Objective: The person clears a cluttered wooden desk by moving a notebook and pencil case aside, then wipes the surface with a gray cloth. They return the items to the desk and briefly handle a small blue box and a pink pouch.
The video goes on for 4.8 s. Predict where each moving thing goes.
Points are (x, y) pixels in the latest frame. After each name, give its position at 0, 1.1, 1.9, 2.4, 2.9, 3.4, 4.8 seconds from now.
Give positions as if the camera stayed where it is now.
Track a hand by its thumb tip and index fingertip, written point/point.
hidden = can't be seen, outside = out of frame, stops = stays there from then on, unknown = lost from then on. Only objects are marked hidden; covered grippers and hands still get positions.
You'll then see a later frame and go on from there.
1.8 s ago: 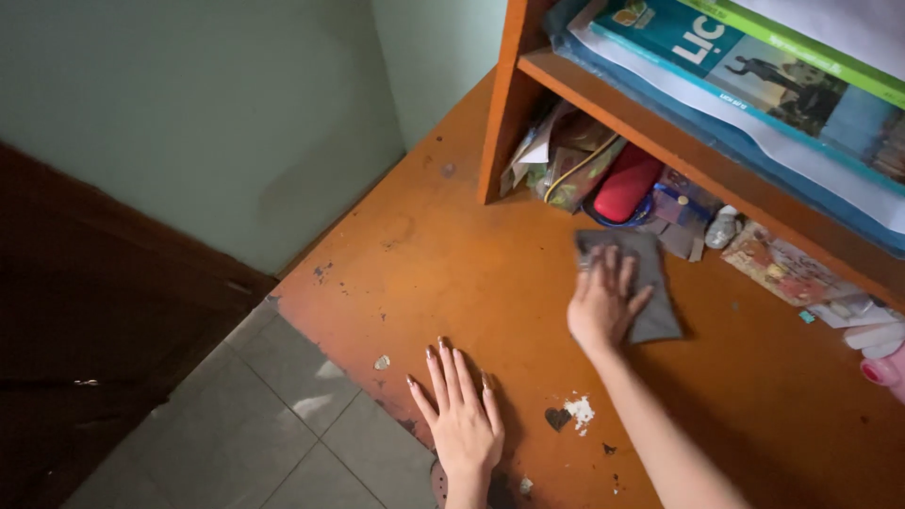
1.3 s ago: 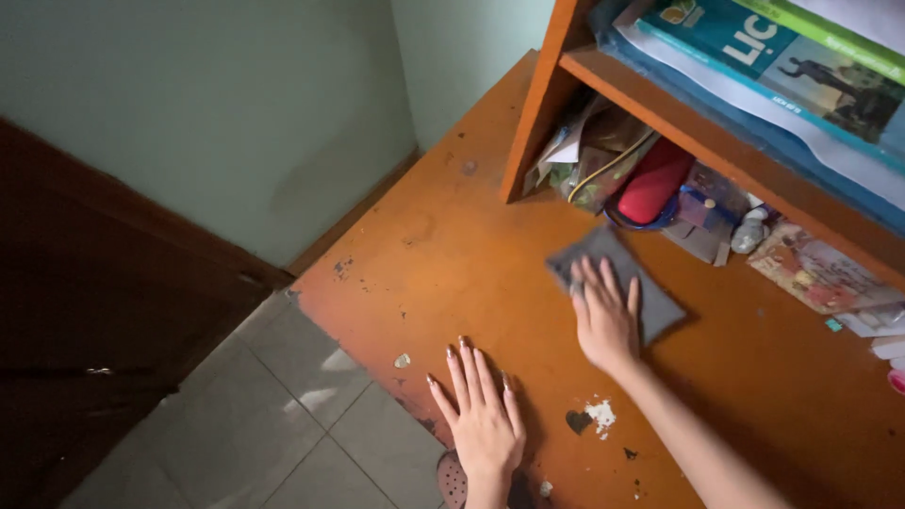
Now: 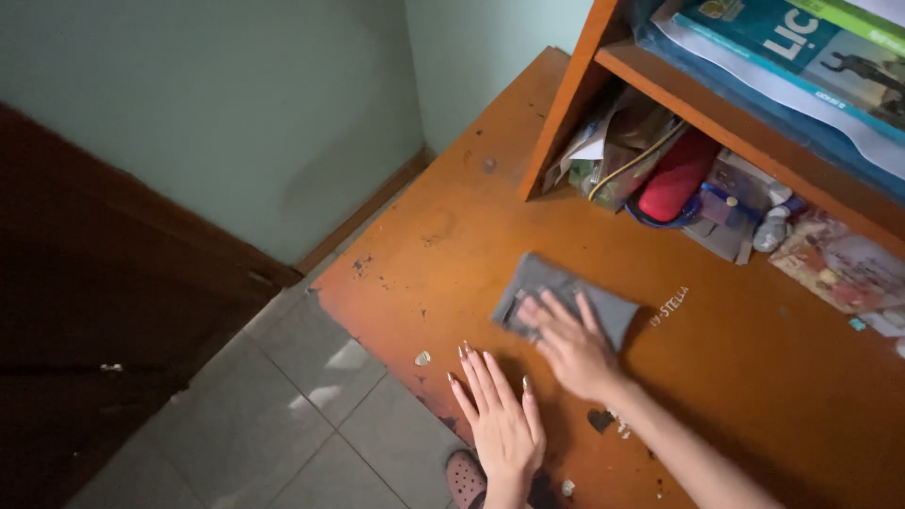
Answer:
gray cloth: (563, 307) (558, 251) (449, 311) (462, 414) (409, 301) (385, 329) (569, 294)
left hand: (528, 387)/(486, 354) (536, 390)/(494, 359) (415, 420)/(392, 396) (345, 453)/(359, 447) (323, 435)/(340, 431) (311, 399)/(315, 404) (356, 284)/(328, 255)
right hand: (533, 341)/(513, 313) (519, 262)/(521, 232) (423, 340)/(414, 305) (446, 464)/(415, 436) (383, 332)/(368, 307) (362, 363)/(341, 344) (532, 303)/(530, 269)

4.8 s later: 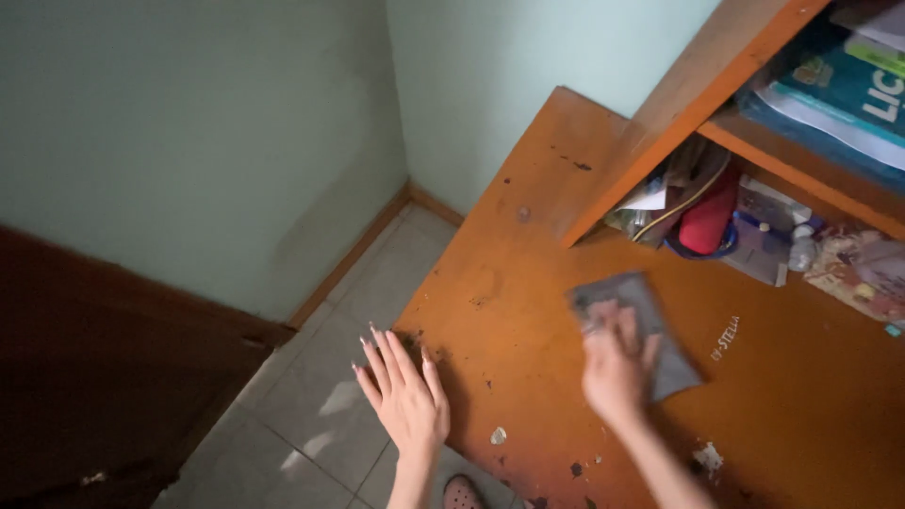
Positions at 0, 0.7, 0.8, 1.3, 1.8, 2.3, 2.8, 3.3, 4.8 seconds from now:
gray cloth: (633, 336) (423, 347) (416, 359) (432, 325) (570, 310) (523, 247) (534, 216) (545, 235) (596, 182)
left hand: (426, 360)/(388, 331) (354, 401)/(302, 378) (332, 405)/(279, 391) (338, 399)/(306, 372) (406, 319)/(375, 287) (409, 278)/(386, 246) (450, 264)/(431, 236) (462, 277)/(444, 244) (434, 254)/(435, 219)
right hand: (594, 348)/(588, 313) (417, 369)/(380, 331) (395, 397)/(362, 369) (410, 345)/(400, 311) (527, 311)/(535, 281) (488, 252)/(491, 223) (500, 219)/(505, 194) (509, 239)/(518, 213) (562, 178)/(570, 162)

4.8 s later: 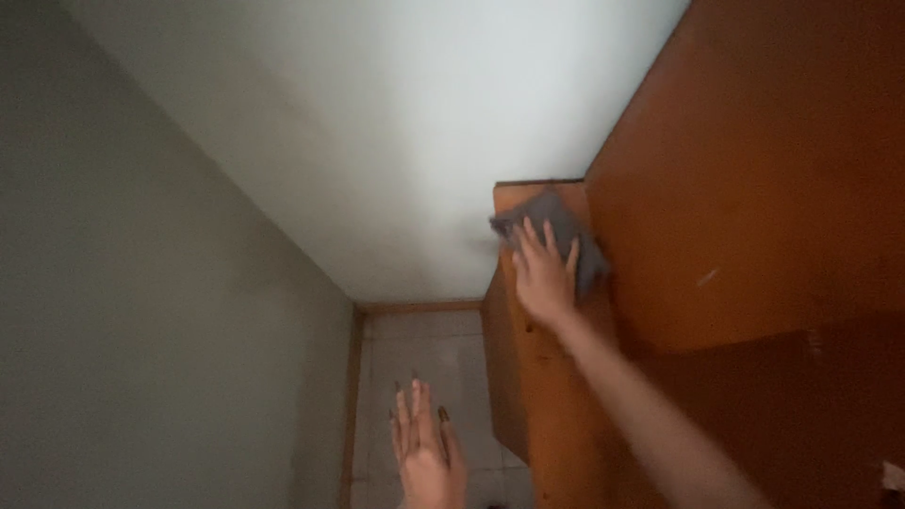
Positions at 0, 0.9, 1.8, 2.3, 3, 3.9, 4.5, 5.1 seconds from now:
gray cloth: (550, 245) (542, 338) (537, 368) (647, 400) (593, 484) outside outside outside
left hand: (442, 423)/(422, 387) (481, 437)/(462, 398) (519, 498)/(478, 468) (524, 482)/(479, 448) (515, 498)/(470, 462) outside outside outside
right hand: (515, 258)/(512, 234) (524, 362)/(503, 328) (511, 410)/(491, 381) (624, 442)/(602, 429) outside/(563, 507) outside outside outside/(803, 494)

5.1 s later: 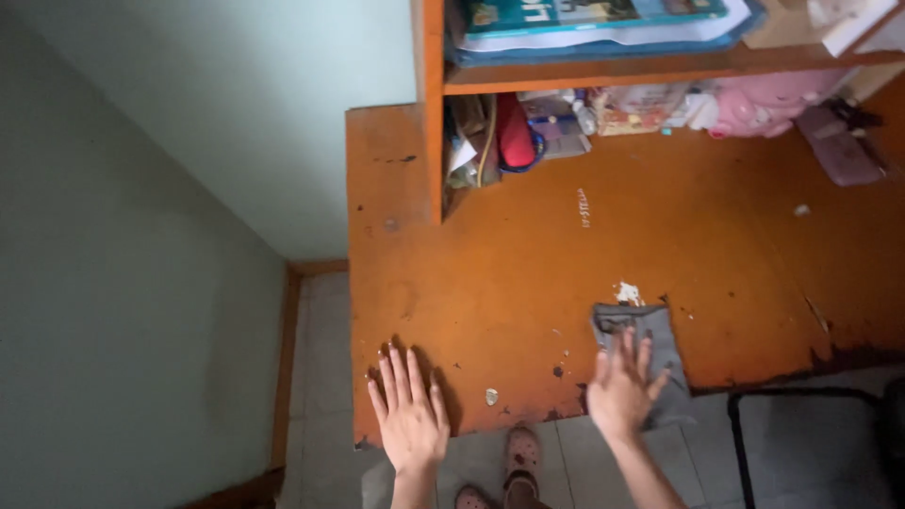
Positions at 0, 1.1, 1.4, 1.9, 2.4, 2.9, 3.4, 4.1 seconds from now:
gray cloth: (641, 365) (561, 333) (499, 299) (751, 341) (525, 266) (676, 275) (662, 296) (585, 213)
left hand: (436, 385)/(409, 350) (457, 386)/(429, 349) (457, 361)/(425, 332) (530, 313)/(508, 285) (526, 304)/(495, 277) (528, 309)/(502, 280) (529, 303)/(506, 274) (530, 302)/(508, 274)
right hand: (598, 358)/(616, 331) (536, 348)/(546, 312) (478, 335)/(461, 306) (696, 338)/(721, 305) (499, 302)/(486, 269) (639, 288)/(642, 262) (638, 315)/(642, 279) (559, 230)/(553, 208)

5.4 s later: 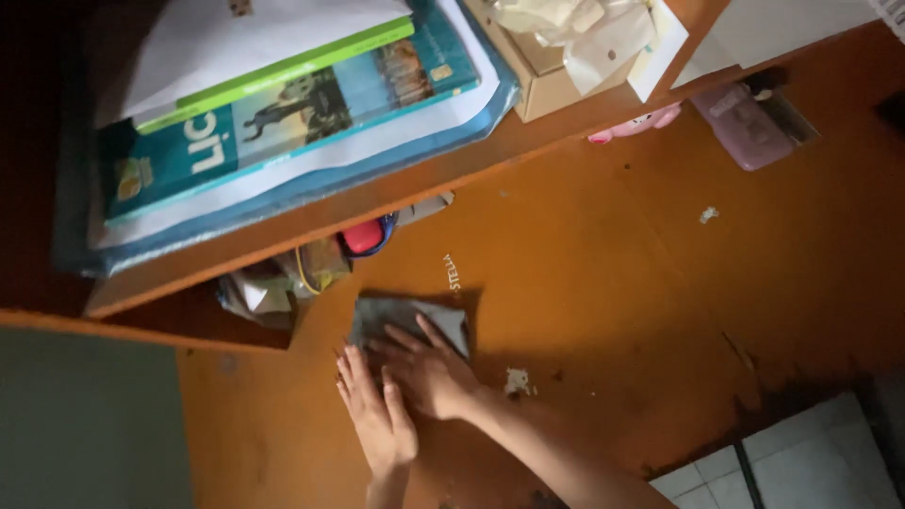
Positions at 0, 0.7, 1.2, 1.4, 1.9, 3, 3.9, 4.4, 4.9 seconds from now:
gray cloth: (410, 334) (601, 286) (638, 326) (494, 270) (544, 225) (566, 207) (808, 310) (666, 176) (817, 291)
left hand: (387, 384)/(354, 351) (474, 307)/(457, 273) (481, 302)/(459, 266) (484, 302)/(456, 266) (484, 299)/(460, 261) (491, 300)/(473, 265) (503, 281)/(485, 252) (577, 236)/(568, 206) (649, 260)/(646, 222)
right hand: (393, 387)/(365, 356) (560, 306)/(568, 277) (602, 361)/(598, 326) (463, 309)/(453, 274) (509, 252)/(512, 221) (523, 233)/(515, 210) (753, 316)/(794, 282) (617, 183)/(624, 154) (762, 295)/(771, 266)

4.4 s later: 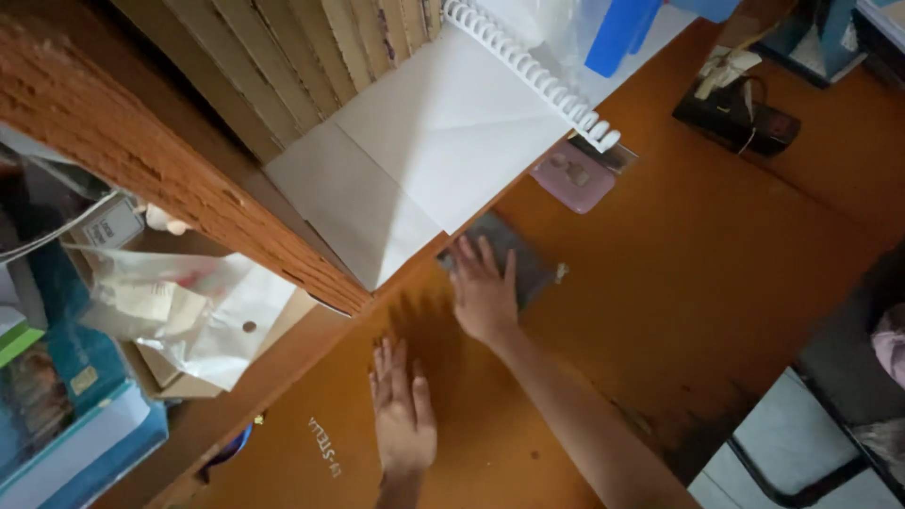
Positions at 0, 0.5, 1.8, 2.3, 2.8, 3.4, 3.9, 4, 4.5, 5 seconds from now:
gray cloth: (495, 263) (680, 332) (851, 289) (737, 209) (787, 136) outside (870, 211) (857, 202) (903, 196) (903, 196)
left hand: (416, 376)/(400, 341) (515, 351)/(499, 310) (539, 322)/(509, 281) (635, 270)/(614, 239) (649, 265)/(634, 225) (645, 266)/(633, 230) (657, 275)/(641, 239) (654, 286)/(639, 251) (683, 270)/(671, 249) (820, 200)/(808, 206)
right hand: (454, 281)/(451, 247) (635, 349)/(633, 313) (766, 312)/(769, 275) (668, 273)/(646, 239) (706, 177)/(701, 152) (814, 225)/(804, 202) (786, 259)/(772, 229) (779, 252)/(756, 228) (821, 241)/(795, 228) outside

